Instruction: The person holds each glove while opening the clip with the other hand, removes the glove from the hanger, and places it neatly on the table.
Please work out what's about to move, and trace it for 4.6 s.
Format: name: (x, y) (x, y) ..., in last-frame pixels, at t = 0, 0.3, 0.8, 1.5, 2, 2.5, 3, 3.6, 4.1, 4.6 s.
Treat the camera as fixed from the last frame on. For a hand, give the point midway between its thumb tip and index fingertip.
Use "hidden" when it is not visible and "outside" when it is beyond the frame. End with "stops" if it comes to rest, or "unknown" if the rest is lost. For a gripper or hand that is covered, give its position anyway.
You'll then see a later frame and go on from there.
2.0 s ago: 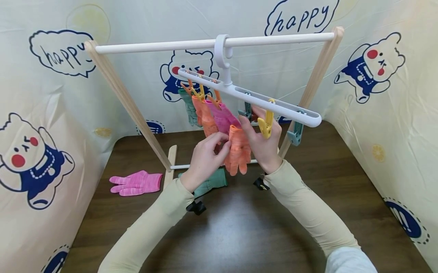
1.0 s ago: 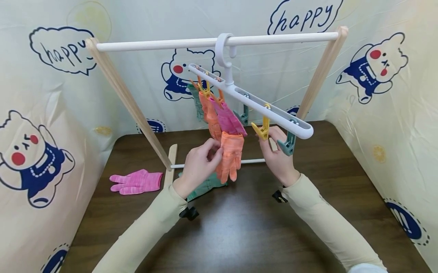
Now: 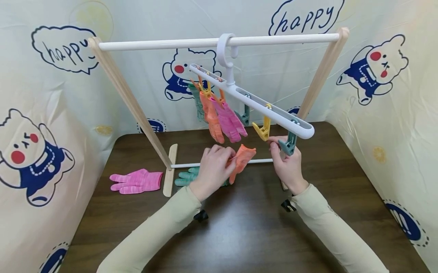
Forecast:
orange knit glove: (240, 162) (248, 162) (261, 170) (254, 194) (255, 189) (256, 188) (255, 181) (257, 178) (254, 176) (251, 180)
left hand: (229, 159) (237, 160) (251, 174) (258, 206) (258, 204) (256, 206) (254, 200) (257, 198) (254, 195) (248, 190)

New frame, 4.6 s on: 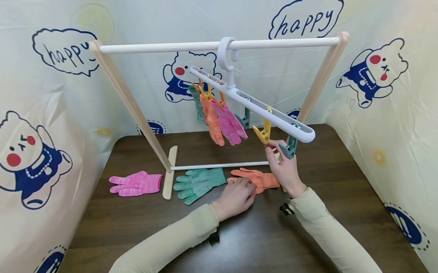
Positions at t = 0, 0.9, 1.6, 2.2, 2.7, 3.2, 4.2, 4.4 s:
left hand: (248, 192) (235, 166) (222, 151) (217, 144) (215, 137) (214, 131) stops
right hand: (260, 146) (249, 138) (242, 132) (235, 126) (226, 116) (218, 109) unknown

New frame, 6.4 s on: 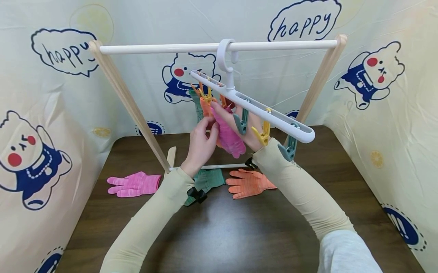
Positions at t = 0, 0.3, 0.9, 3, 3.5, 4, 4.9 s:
pink knit glove: (229, 136) (229, 136) (227, 134) (217, 138) (215, 139) (212, 140) (208, 143)
left hand: (212, 122) (212, 123) (210, 123) (205, 133) (202, 134) (200, 134) (196, 137)
right hand: (229, 172) (229, 172) (208, 97) (210, 94) unknown

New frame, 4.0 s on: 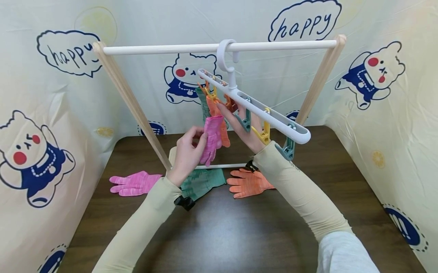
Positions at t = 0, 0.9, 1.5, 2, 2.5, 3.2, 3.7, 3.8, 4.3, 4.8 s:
pink knit glove: (212, 140) (208, 142) (207, 147) (205, 151) (202, 156) (193, 162) (184, 162) (184, 162) (177, 164) (167, 165)
left hand: (201, 134) (197, 137) (195, 140) (195, 147) (192, 152) (181, 158) (172, 158) (171, 158) (164, 160) (154, 160)
right hand: (212, 98) (220, 120) (228, 127) (231, 133) (235, 139) (238, 145) (239, 146) (239, 146) (242, 146) (243, 145)

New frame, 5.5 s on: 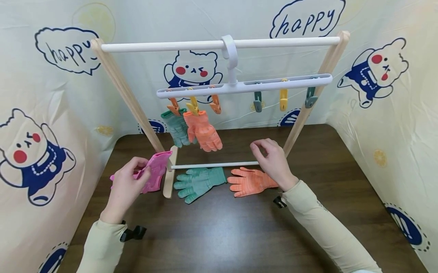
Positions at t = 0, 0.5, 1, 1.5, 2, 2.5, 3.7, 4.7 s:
pink knit glove: (155, 169) (143, 176) (132, 179) (121, 184) (140, 198) (142, 208) (121, 203) (121, 203)
left hand: (142, 167) (129, 173) (113, 178) (108, 185) (124, 204) (132, 214) (143, 195) (162, 170)

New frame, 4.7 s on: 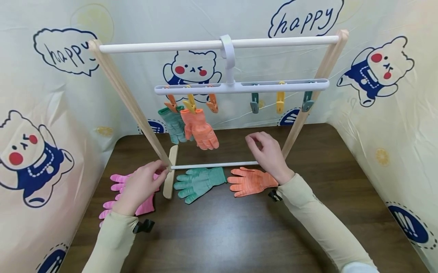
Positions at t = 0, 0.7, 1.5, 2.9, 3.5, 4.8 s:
orange knit glove: (199, 129) (199, 129) (199, 129) (194, 132) (193, 135) (194, 139)
left hand: (161, 171) (170, 144) (178, 131) (177, 128) (179, 128) (178, 135)
right hand: (241, 139) (220, 129) (197, 116) (176, 103) stops

